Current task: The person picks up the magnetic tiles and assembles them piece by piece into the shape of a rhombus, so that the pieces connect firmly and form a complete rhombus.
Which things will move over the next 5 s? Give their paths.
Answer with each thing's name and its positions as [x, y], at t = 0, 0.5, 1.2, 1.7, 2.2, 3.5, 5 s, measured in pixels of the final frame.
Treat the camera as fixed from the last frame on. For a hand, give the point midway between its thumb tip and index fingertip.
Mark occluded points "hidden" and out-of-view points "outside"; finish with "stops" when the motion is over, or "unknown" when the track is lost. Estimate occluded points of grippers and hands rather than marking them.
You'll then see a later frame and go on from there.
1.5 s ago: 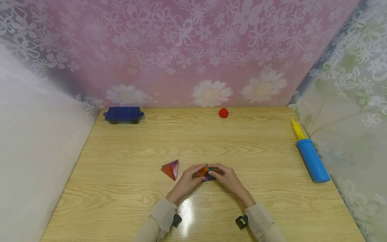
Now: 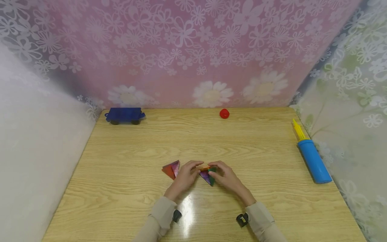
red and purple magnetic tile pyramid: [172, 169] [172, 169] [173, 170] [174, 170] [184, 171] [196, 170] [196, 169]
left hand: [206, 166] [186, 155] [177, 167] [181, 169] [191, 169] [205, 168] [206, 167]

